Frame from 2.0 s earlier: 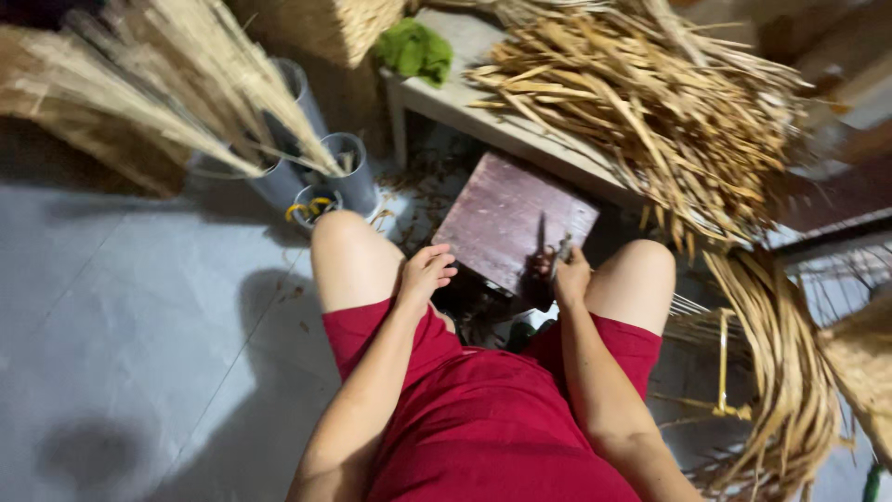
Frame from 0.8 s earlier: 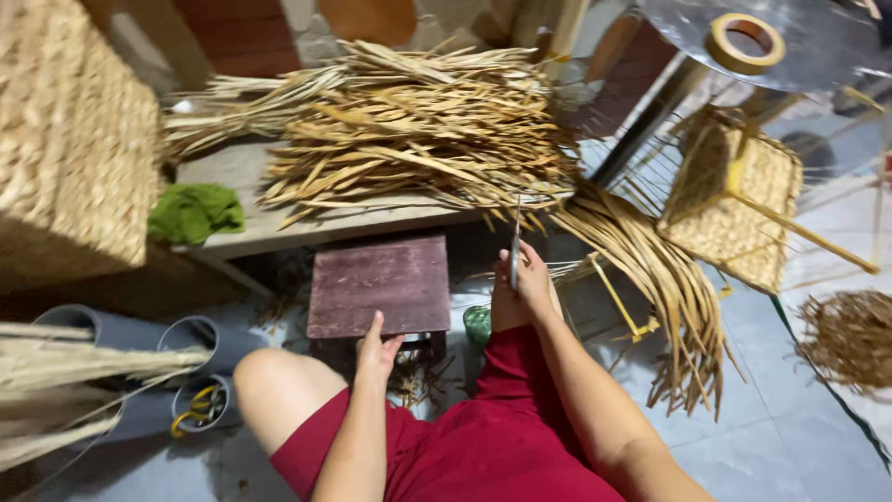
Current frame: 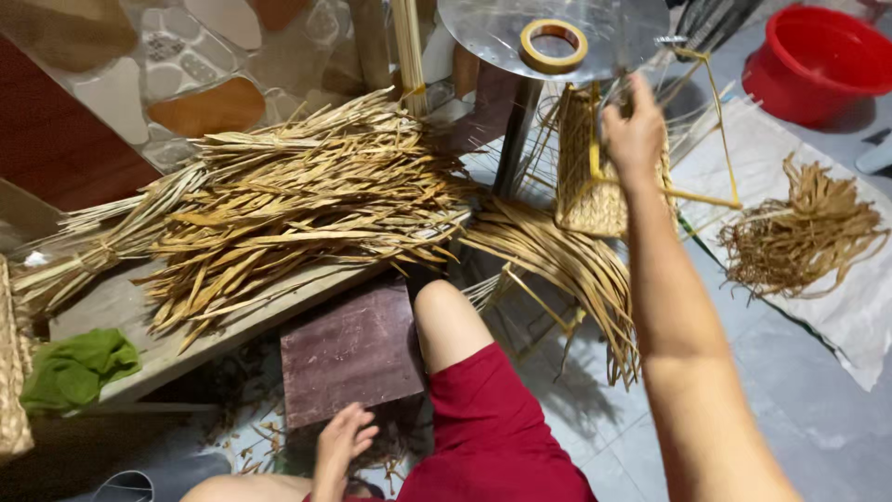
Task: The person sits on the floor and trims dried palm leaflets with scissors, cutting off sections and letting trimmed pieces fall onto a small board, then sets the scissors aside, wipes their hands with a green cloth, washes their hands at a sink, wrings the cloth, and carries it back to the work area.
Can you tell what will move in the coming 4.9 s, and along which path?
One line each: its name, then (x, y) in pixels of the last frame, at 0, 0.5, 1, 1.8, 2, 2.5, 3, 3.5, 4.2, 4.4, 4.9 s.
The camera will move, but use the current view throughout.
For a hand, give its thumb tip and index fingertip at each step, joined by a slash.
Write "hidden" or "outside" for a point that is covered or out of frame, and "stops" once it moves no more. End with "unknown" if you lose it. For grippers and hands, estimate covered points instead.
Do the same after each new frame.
metal scissors: (623, 86) (644, 47) hidden hidden hidden hidden hidden (608, 23) stops
green cloth: (78, 368) (78, 368) (78, 368) (147, 379) (163, 367) (305, 263) (37, 241) (253, 300) (222, 385) (380, 341) outside
left hand: (358, 404)/(360, 396) (266, 487)/(261, 470) (316, 481)/(305, 476) (397, 469)/(395, 479) (407, 467)/(400, 474) (368, 472)/(361, 480) (203, 283)/(218, 272) (282, 319)/(304, 314) (247, 389)/(251, 367) (377, 372)/(379, 345) (657, 440)/(663, 415)
right hand: (610, 101)/(633, 65) (646, 53)/(645, 34) (438, 125)/(406, 106) (205, 366)/(170, 355) (206, 357)/(201, 355) (334, 263)/(335, 261) (275, 293)/(202, 262) (395, 247)/(386, 246) (405, 388)/(405, 372) (473, 395)/(481, 368) (663, 468)/(655, 454)

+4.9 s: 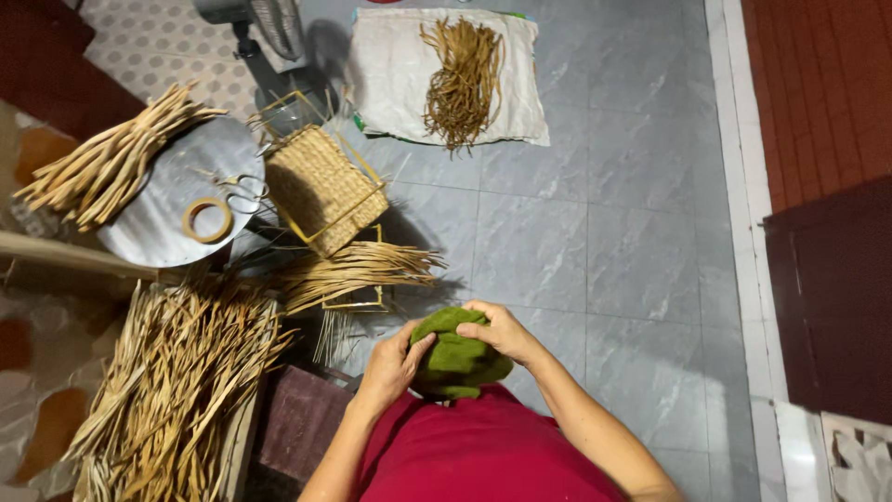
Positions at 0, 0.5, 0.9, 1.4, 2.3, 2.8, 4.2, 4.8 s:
green cloth: (457, 351) (480, 314) (520, 292) (597, 217) (644, 97) (670, 4) outside outside
left hand: (432, 339)/(431, 324) (457, 309)/(457, 303) (512, 271)/(519, 267) (600, 214)/(601, 212) (675, 37)/(676, 48) outside/(645, 1) outside outside
right hand: (459, 329)/(457, 322) (493, 313)/(507, 307) (526, 302)/(535, 273) (600, 225)/(601, 210) (627, 136)/(629, 132) (679, 13)/(673, 12) outside outside

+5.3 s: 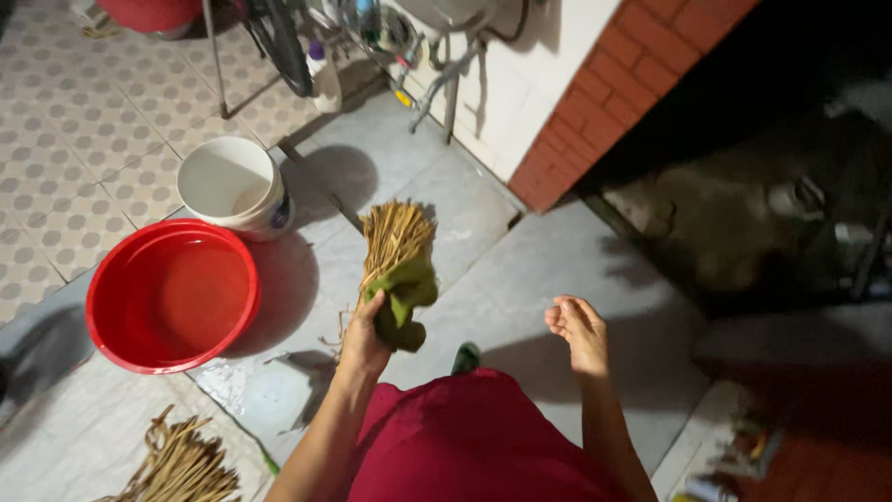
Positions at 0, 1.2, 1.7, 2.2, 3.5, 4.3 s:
green cloth: (401, 300) (417, 39) (429, 29) outside (414, 27) (418, 25)
white faucet handle: hidden outside (522, 4) outside outside outside
left hand: (378, 294)/(387, 278) (403, 4)/outside outside outside outside outside
right hand: (567, 305)/(556, 304) (555, 3)/(549, 17) outside/(510, 10) (520, 10)/(518, 18) (405, 26)/(414, 10) (407, 30)/(407, 13)

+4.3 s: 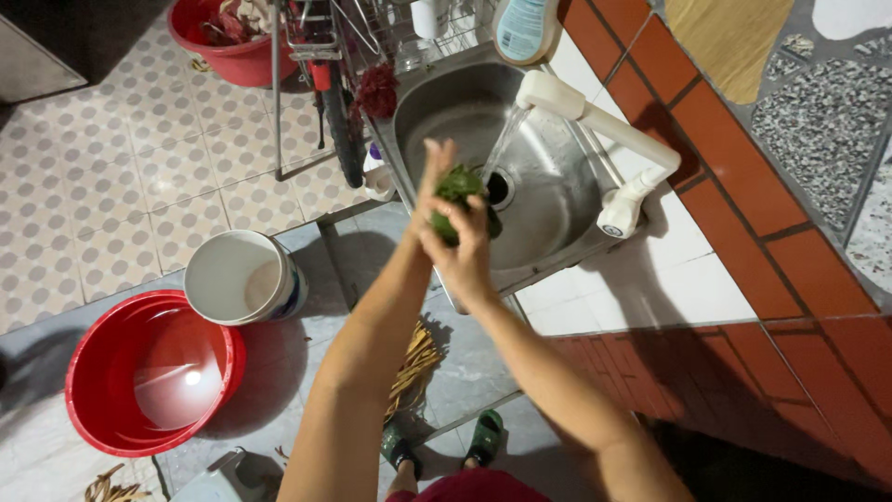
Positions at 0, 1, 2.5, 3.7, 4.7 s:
green cloth: (461, 204) (485, 221) (474, 176) (476, 194) (507, 182)
left hand: (451, 146)/(476, 144) (467, 204)/(492, 189) (439, 144)/(451, 151) (481, 134)/(491, 137) (480, 151)/(477, 151)
right hand: (439, 220)/(444, 202) (483, 164)/(493, 140) (510, 122)/(485, 133) (498, 139)/(481, 134) (536, 117)/(529, 126)

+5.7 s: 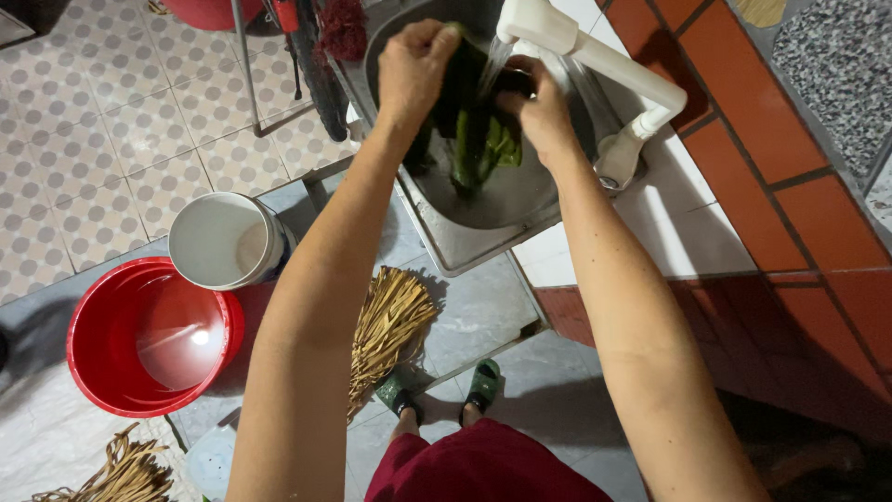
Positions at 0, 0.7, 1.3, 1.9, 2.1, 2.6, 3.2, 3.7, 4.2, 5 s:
green cloth: (471, 119) (469, 154) (501, 157) (479, 166) (467, 171) (464, 170) (469, 172) (522, 165) (501, 139) (550, 224)
left hand: (454, 33)/(445, 30) (437, 116)/(487, 144) (487, 138)/(513, 146) (468, 150)/(495, 154) (457, 156)/(487, 161) (452, 152)/(482, 160) (448, 153)/(482, 157) (481, 145)/(547, 159) (530, 175)/(507, 168) (513, 205)/(577, 221)
right hand: (499, 96)/(505, 68) (478, 178)/(479, 160) (513, 124)/(516, 113) (614, 141)/(655, 140) (618, 143)/(644, 148) (626, 140)/(614, 141) (611, 158)/(583, 165) (542, 103)/(521, 102) (485, 110)/(492, 119) (570, 127)/(545, 133)

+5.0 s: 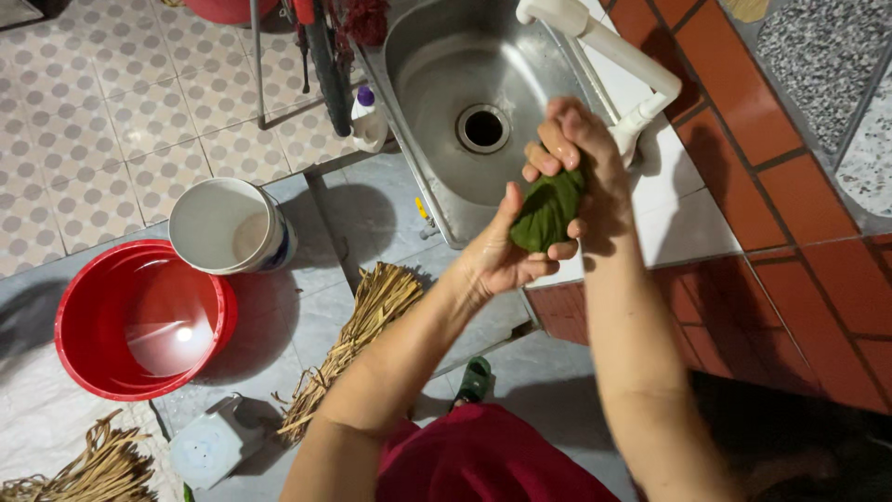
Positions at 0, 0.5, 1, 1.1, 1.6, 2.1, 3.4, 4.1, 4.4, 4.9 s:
green cloth: (549, 209) (505, 146) (560, 190) (571, 205) (551, 201) (521, 169) (322, 346) (427, 357) (418, 356) (365, 471)
left hand: (515, 188)/(574, 208) (539, 166)/(512, 153) (562, 199)/(581, 215) (566, 204)/(597, 221) (582, 239)/(565, 233) (545, 184)/(531, 177) (334, 344)/(333, 338) (432, 368)/(431, 354) (431, 372)/(418, 359) outside/(346, 486)
right hand: (571, 117)/(548, 122) (489, 88)/(484, 103) (618, 131)/(546, 103) (628, 156)/(554, 113) (530, 118)/(534, 162) (501, 94)/(507, 130) (568, 328)/(565, 322) (477, 353)/(464, 324) (458, 371)/(442, 364) (385, 418)/(377, 414)

